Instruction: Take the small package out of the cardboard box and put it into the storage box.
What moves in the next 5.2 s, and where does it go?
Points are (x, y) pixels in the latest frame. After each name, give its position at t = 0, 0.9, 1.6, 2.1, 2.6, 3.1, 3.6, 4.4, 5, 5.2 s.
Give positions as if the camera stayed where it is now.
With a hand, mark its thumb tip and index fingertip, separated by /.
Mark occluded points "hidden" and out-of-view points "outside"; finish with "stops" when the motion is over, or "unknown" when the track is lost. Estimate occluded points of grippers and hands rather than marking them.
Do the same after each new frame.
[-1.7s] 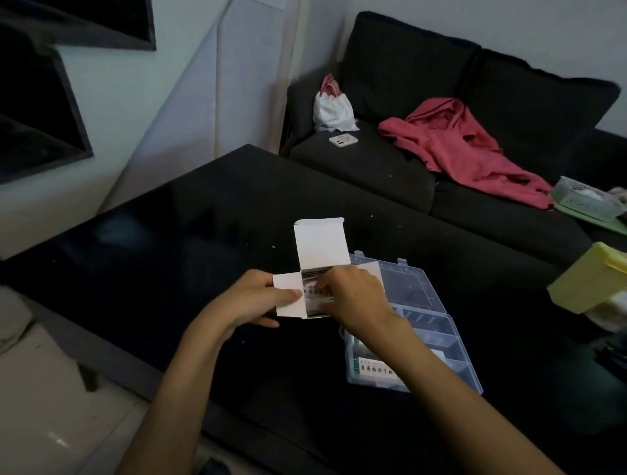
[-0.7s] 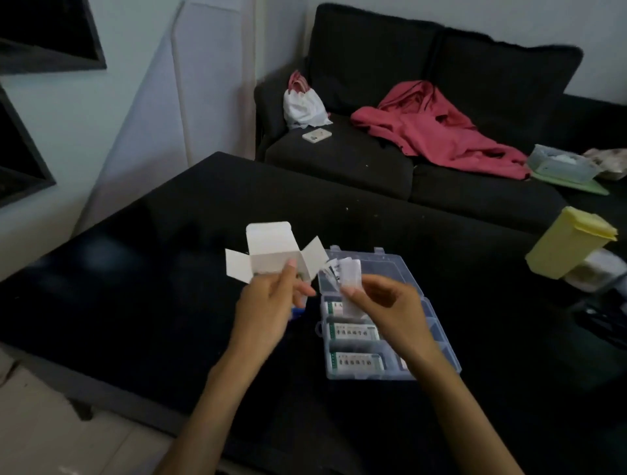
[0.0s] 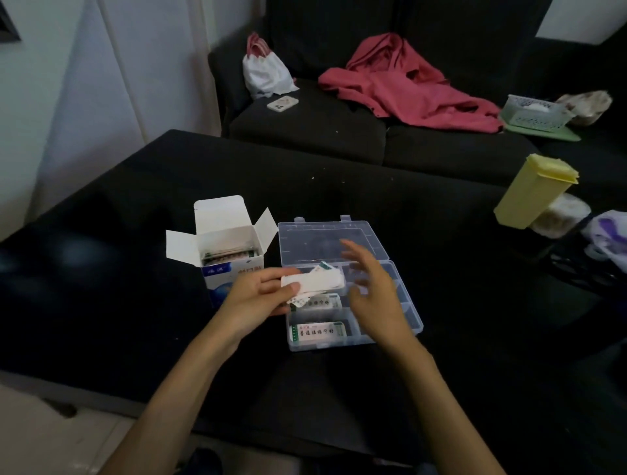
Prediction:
bunch of wrapped bandages: (315, 282) (303, 270) (304, 272) (303, 271) (295, 274) (299, 282) (314, 289) (316, 324) (321, 329) (320, 330)
left hand: (301, 285)/(303, 268) (295, 270)/(303, 265) (301, 270)/(308, 267) (303, 273)/(307, 254) (292, 271)/(300, 257) (281, 261)/(298, 269) (303, 275)/(311, 286) (303, 320)/(309, 306) (311, 321)/(315, 312) (311, 323)/(315, 314)
right hand: (346, 287)/(334, 245) (356, 256)/(353, 254) (310, 284)/(310, 275) (323, 271)/(320, 273) (354, 256)/(357, 242) (331, 294)/(323, 296) (320, 289)/(313, 259) (331, 316)/(324, 310) (348, 304)/(346, 304) (349, 314)/(355, 305)

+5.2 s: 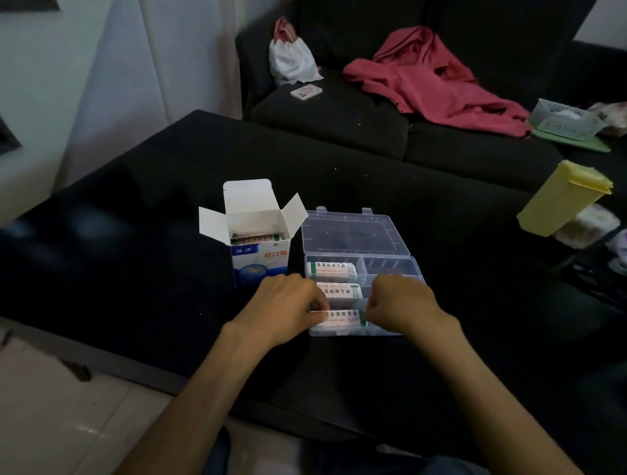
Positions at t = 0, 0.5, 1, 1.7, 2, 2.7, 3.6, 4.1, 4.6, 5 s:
white and blue cardboard box: (259, 245) (259, 245) (259, 241) (270, 243) (269, 244) (254, 235) (267, 235) stops
bunch of wrapped bandages: hidden hidden hidden hidden (271, 249) (356, 238) (329, 261) (322, 242) (306, 236) (303, 239)
single printed bandage packet: hidden hidden hidden hidden hidden hidden hidden (336, 259) (351, 290) (338, 315)
left hand: (332, 310)/(335, 302) (331, 310)/(337, 300) (238, 235)/(203, 196) (262, 269)/(256, 218) (258, 268)/(254, 216) (230, 199)/(223, 196) (326, 271)/(328, 248) (317, 250)/(321, 239) (301, 239)/(303, 224) (296, 242)/(298, 225)
right hand: (368, 305)/(374, 297) (357, 306)/(374, 298) (295, 269)/(285, 236) (269, 244)/(265, 232) (271, 246)/(265, 235) (353, 251)/(349, 237) (343, 249)/(342, 250) (340, 261)/(336, 251) (364, 287)/(366, 281) (343, 316)/(339, 305)

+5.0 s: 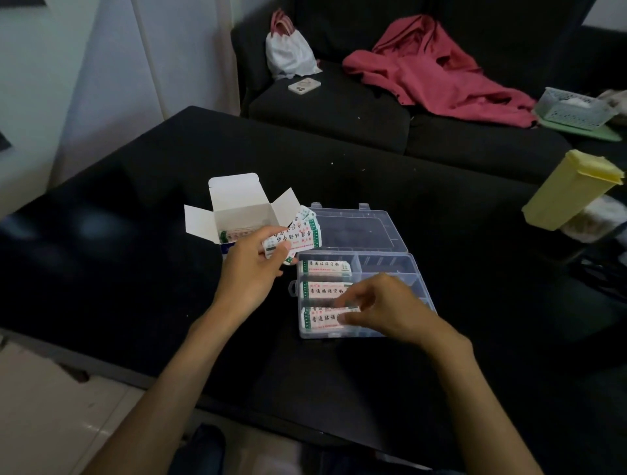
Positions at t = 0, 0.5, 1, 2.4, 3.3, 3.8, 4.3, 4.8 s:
bunch of wrapped bandages: (293, 237) (294, 241) (325, 254) (335, 272) (329, 314) (333, 319) (337, 318) (330, 321)
left hand: (286, 241)/(287, 223) (285, 241)/(292, 228) (322, 260)/(323, 244) (315, 263)/(317, 255) (318, 311)/(323, 292) (316, 318)/(325, 304) (319, 316)/(330, 301) (321, 314)/(326, 303)
right hand: (336, 317)/(332, 306) (327, 311)/(328, 305) (335, 264)/(338, 255) (332, 292)/(332, 253) (343, 313)/(343, 309) (349, 302)/(350, 301) (360, 293)/(361, 294) (349, 315)/(358, 301)

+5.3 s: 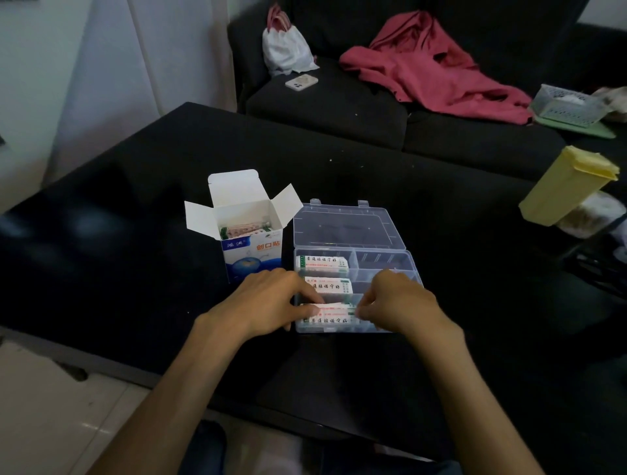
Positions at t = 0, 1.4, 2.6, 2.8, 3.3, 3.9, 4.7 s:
thick bunch of wrapped bandages: hidden hidden hidden hidden (252, 242) (247, 227) (347, 228)
left hand: (320, 310)/(330, 298) (318, 298)/(303, 331) (234, 260)/(238, 219) (242, 271)/(239, 221) (241, 259)/(236, 215) (232, 234)/(219, 201) (311, 208)/(330, 224)
right hand: (357, 308)/(361, 300) (356, 304)/(367, 304) (273, 242)/(261, 229) (256, 243)/(259, 229) (255, 236)/(256, 236) (253, 225)/(249, 211) (349, 233)/(338, 226)

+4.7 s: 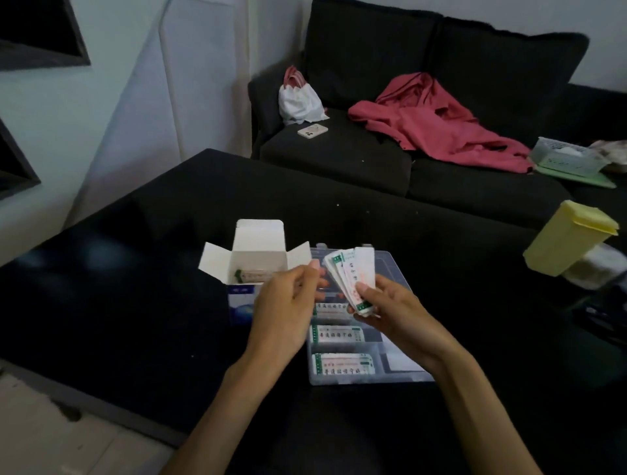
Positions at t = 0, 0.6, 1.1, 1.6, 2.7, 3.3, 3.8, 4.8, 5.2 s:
thick bunch of wrapped bandages: (353, 278) (343, 292) (322, 280) (331, 281) (339, 281) (368, 285) (367, 284) (336, 268) (329, 267)
single white bandage packet: hidden (405, 298) (432, 310) (401, 306) (383, 324) (383, 324) (383, 324) (383, 324) hidden
small stack of printed bandage packets: hidden hidden hidden hidden hidden hidden (388, 295) (398, 287) (387, 309)
left hand: (319, 260)/(336, 275) (346, 275)/(359, 277) (327, 263)/(340, 266) (335, 264)/(347, 266) (344, 269)/(356, 267) (366, 284)/(376, 280) (373, 291)/(374, 283) (342, 274)/(339, 261) (335, 270)/(330, 255)
right hand: (355, 283)/(344, 275) (406, 308)/(405, 299) (428, 316)/(431, 315) (383, 301)/(379, 294) (390, 276)/(382, 279) (372, 295)/(370, 304) (385, 292)/(382, 290) (407, 282)/(411, 268) (385, 306)/(392, 292)

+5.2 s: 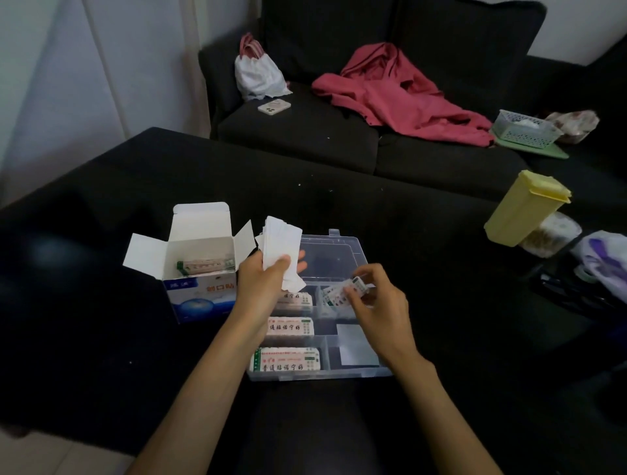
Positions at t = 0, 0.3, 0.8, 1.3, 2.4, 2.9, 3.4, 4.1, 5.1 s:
thick bunch of wrapped bandages: (281, 253) (283, 253) (288, 258) (318, 270) (329, 278) (331, 287) (332, 278) (337, 281) (349, 294)
left hand: (287, 256)/(283, 239) (289, 258)/(286, 240) (295, 262)/(294, 246) (321, 281)/(322, 267) (321, 273)/(331, 272) (324, 282)/(334, 282) (339, 291)/(337, 269) (323, 287)/(335, 255) (343, 279)/(346, 269)
right hand: (344, 290)/(350, 275) (346, 286)/(349, 276) (346, 291)/(348, 287) (327, 262)/(322, 268) (335, 275)/(337, 276) (335, 283)/(332, 281) (329, 280)/(332, 271) (335, 282)/(330, 257) (358, 286)/(354, 282)

